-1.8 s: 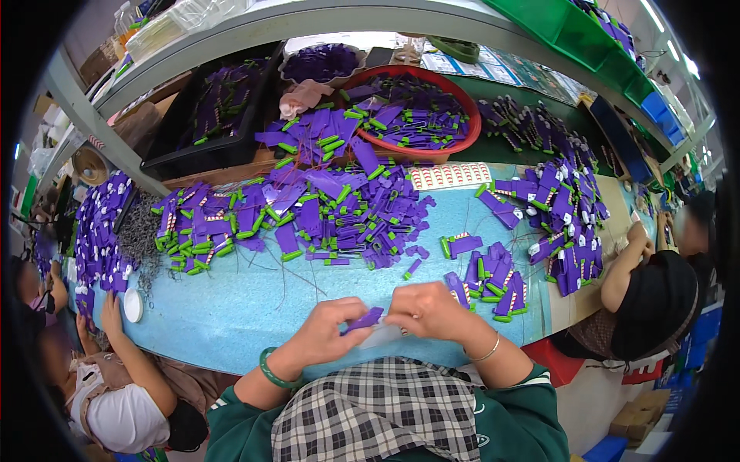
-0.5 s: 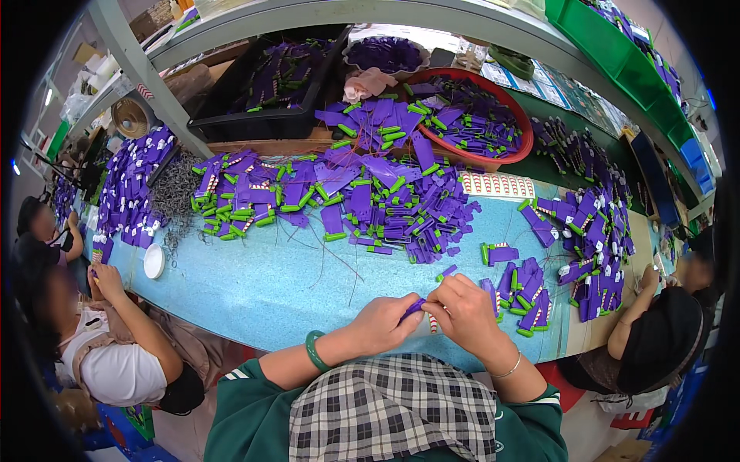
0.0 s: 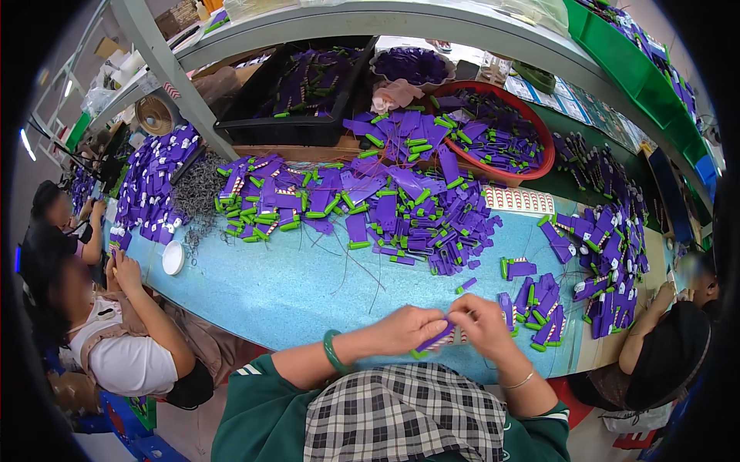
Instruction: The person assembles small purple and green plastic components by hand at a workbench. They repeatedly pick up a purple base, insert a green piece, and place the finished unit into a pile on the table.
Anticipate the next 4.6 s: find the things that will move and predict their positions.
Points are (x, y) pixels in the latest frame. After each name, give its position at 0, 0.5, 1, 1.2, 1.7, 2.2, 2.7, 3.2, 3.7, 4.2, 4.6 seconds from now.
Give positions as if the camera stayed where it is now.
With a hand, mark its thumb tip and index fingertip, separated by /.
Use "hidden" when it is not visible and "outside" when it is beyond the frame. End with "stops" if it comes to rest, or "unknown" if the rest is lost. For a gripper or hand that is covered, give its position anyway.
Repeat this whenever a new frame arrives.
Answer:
purple toy knife body with green end: (435, 337) (505, 313) stops
purple toy knife body with green end: hidden (375, 192) (396, 292) (405, 308) (416, 309) (417, 295) (421, 297) (423, 304) (429, 322) (421, 324) (430, 333)
white sheet of striped stickers: (456, 336) (450, 333) (415, 334) (412, 338) (418, 336) stops
red and white striped sticker: hidden hidden hidden hidden (437, 315) (440, 300) (437, 303) (439, 311) (422, 322) (433, 319) (436, 316)
left hand: (439, 324)/(441, 325) (375, 211)/(383, 206) (388, 282)/(407, 287) (403, 299)/(419, 296) (426, 323)/(428, 319) (420, 304)/(429, 286) (422, 312)/(434, 290) (436, 322)/(441, 308) (432, 309)/(432, 336) (422, 322)/(421, 314) (419, 333)/(422, 335)
right hand: (455, 314)/(459, 311) (457, 335)/(455, 322) (421, 331)/(422, 325) (422, 330)/(423, 327) (448, 315)/(451, 306) (435, 312)/(439, 311) (431, 314)/(438, 314) (437, 315)/(446, 320) (414, 332)/(417, 309) (449, 304)/(438, 293) (432, 307)/(429, 312)

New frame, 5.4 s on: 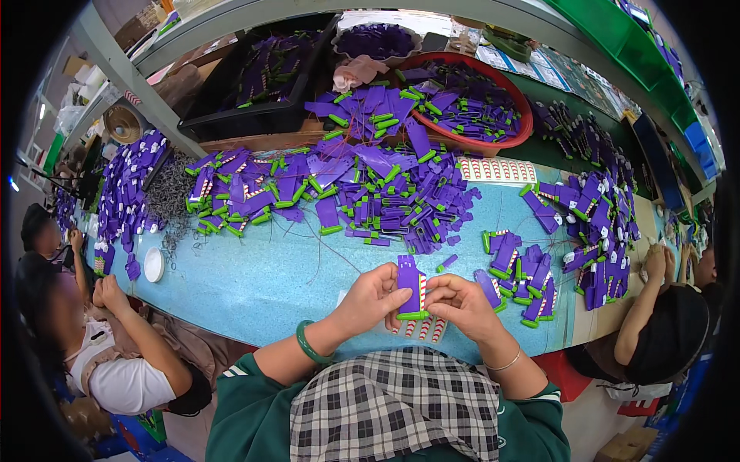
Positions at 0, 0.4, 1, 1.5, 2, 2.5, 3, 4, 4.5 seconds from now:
purple toy knife body with green end: (409, 288) (431, 283) (441, 270) (425, 288) (403, 301) (356, 268) (392, 281) (464, 298) hidden
red and white striped sticker: (422, 291) (442, 286) (454, 271) (437, 289) (417, 302) hidden hidden hidden hidden
small purple plastic clip: hidden hidden hidden hidden hidden (451, 240) (434, 278) hidden hidden
small purple blade with green tip: hidden hidden (409, 254) (399, 276) (424, 311) hidden hidden hidden hidden
left hand: (411, 289)/(413, 284) (420, 287)/(417, 283) (399, 261)/(401, 249) (396, 284)/(399, 272) (413, 312)/(414, 301) (369, 269)/(369, 265) (398, 286)/(402, 284) (391, 254)/(381, 245) (293, 205)/(287, 198)
right hand: (429, 308)/(424, 287) (426, 298)/(426, 283) (445, 288)/(450, 259) (434, 303)/(429, 280) (418, 324)/(412, 290) (453, 245)/(461, 243) (440, 274)/(436, 272) (474, 275)/(478, 274) (410, 326)/(413, 312)

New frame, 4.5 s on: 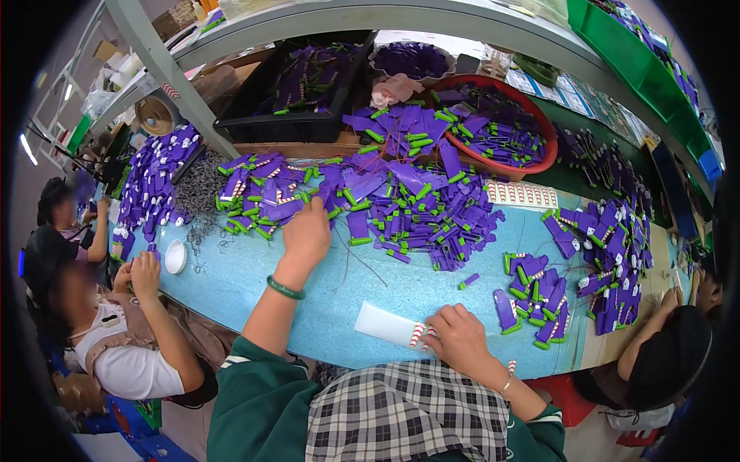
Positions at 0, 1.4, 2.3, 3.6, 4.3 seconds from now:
purple toy knife body with green end: (317, 198) (422, 292) (421, 291) (428, 328) (431, 333)
red and white striped sticker: hidden (439, 295) (436, 297) (424, 328) hidden
left hand: (322, 214)/(317, 207) (421, 302)/(426, 287) (421, 305)/(432, 285) (440, 314)/(439, 340) (416, 327)/(418, 333)
right hand: (427, 339)/(432, 326) (435, 306)/(439, 305) (430, 308)/(438, 308) (438, 311)/(423, 309) (429, 305)/(427, 317)

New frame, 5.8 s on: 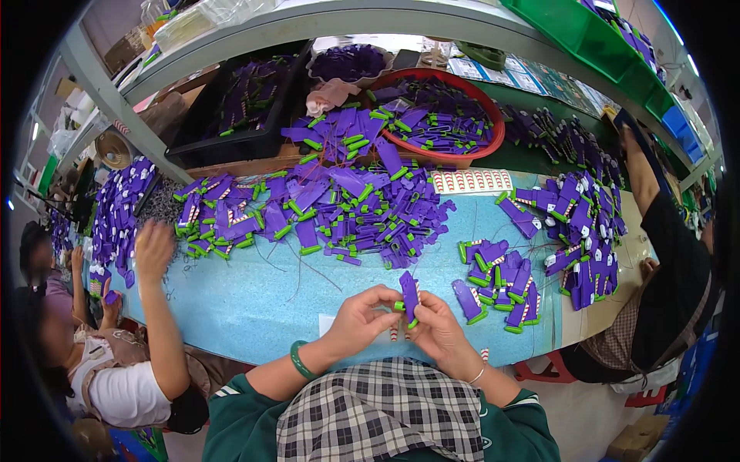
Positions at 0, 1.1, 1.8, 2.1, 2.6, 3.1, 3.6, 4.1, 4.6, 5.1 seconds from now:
purple toy knife body with green end: (409, 298) (402, 308) (385, 303) (377, 309) (326, 282) (338, 281) (366, 289) (388, 313) (441, 315) hidden
red and white striped sticker: hidden (413, 305) (407, 305) (392, 318) (370, 303) (347, 288) (383, 301) (417, 312) (448, 321) hidden
small purple plastic clip: hidden hidden hidden hidden (436, 235) (433, 245) (413, 280) (395, 306) hidden hidden
small purple blade with green tip: (399, 306) (380, 292) (401, 302) hidden hidden hidden hidden hidden hidden hidden
left hand: (396, 317)/(402, 301) (375, 300)/(375, 288) (394, 308)/(394, 300) (392, 313)/(389, 306) (340, 285)/(340, 281) (340, 275)/(349, 274) (371, 292)/(377, 291) (393, 320)/(390, 316) (371, 283)/(363, 276) (274, 242)/(269, 232)
right hand: (414, 312)/(410, 297) (412, 320)/(410, 301) (401, 320)/(402, 302) (409, 317)/(410, 306) (439, 240)/(441, 239) (437, 251)/(440, 244) (418, 281)/(411, 274) (395, 309)/(400, 304) (454, 290)/(456, 286) (400, 325)/(398, 315)

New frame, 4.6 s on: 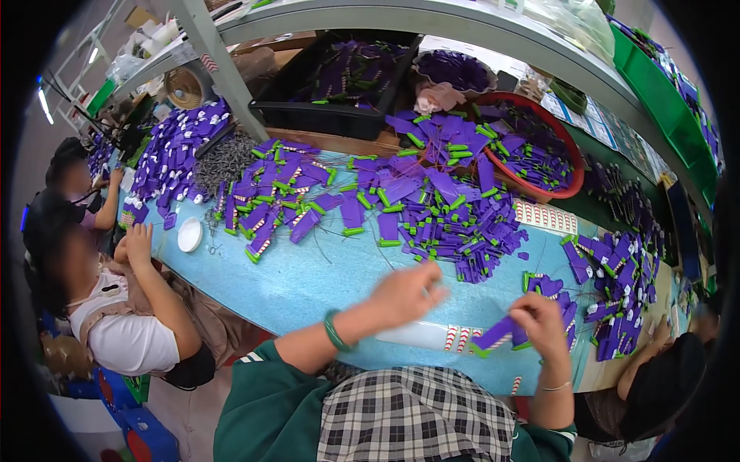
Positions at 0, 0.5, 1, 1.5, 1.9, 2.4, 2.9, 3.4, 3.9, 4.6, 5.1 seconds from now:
purple toy knife body with green end: hidden (351, 199) (432, 309) (433, 302) (443, 299) (444, 301) (445, 311) (447, 315) (443, 304) (444, 307) (445, 309)
red and white striped sticker: hidden (452, 335) (452, 322) (453, 307) (459, 307) (459, 309) (459, 318) stops
left hand: (444, 290)/(435, 280) (347, 224)/(344, 212) (437, 319)/(441, 315) (447, 315)/(445, 315) (444, 311)/(454, 291) (441, 320)/(456, 294) (454, 329)/(460, 316) (453, 332)/(463, 318) (445, 311)/(456, 300) unknown
right hand: (513, 315)/(515, 311) (453, 336)/(455, 325) (446, 335)/(450, 331) (462, 319)/(472, 302) (451, 318)/(457, 317) (450, 320)/(458, 321) (455, 320)/(464, 325) (458, 320)/(468, 318) (456, 326)/(465, 324) stops

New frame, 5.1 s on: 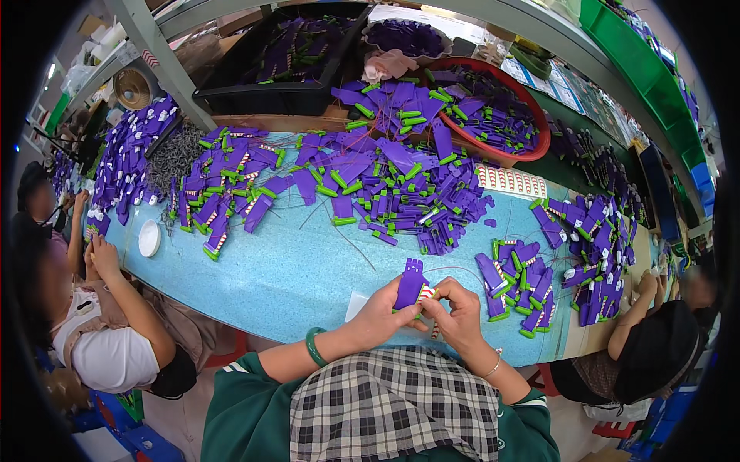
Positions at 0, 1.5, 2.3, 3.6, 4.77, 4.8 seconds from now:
purple toy knife body with green end: (409, 286) (415, 310) (435, 304) (434, 280) (406, 292) (397, 286)
red and white striped sticker: (425, 295) hidden hidden (447, 277) hidden hidden
left hand: (420, 307)/(427, 289) (405, 311)/(407, 317) (420, 305)/(422, 301) (414, 286)/(418, 271) (409, 306)/(402, 299) (402, 304)/(394, 297)
right hand: (422, 303)/(432, 304) (424, 292)/(423, 297) (436, 306)/(439, 294) (439, 294)/(438, 273) (445, 280)/(451, 276) (452, 268)/(461, 266)

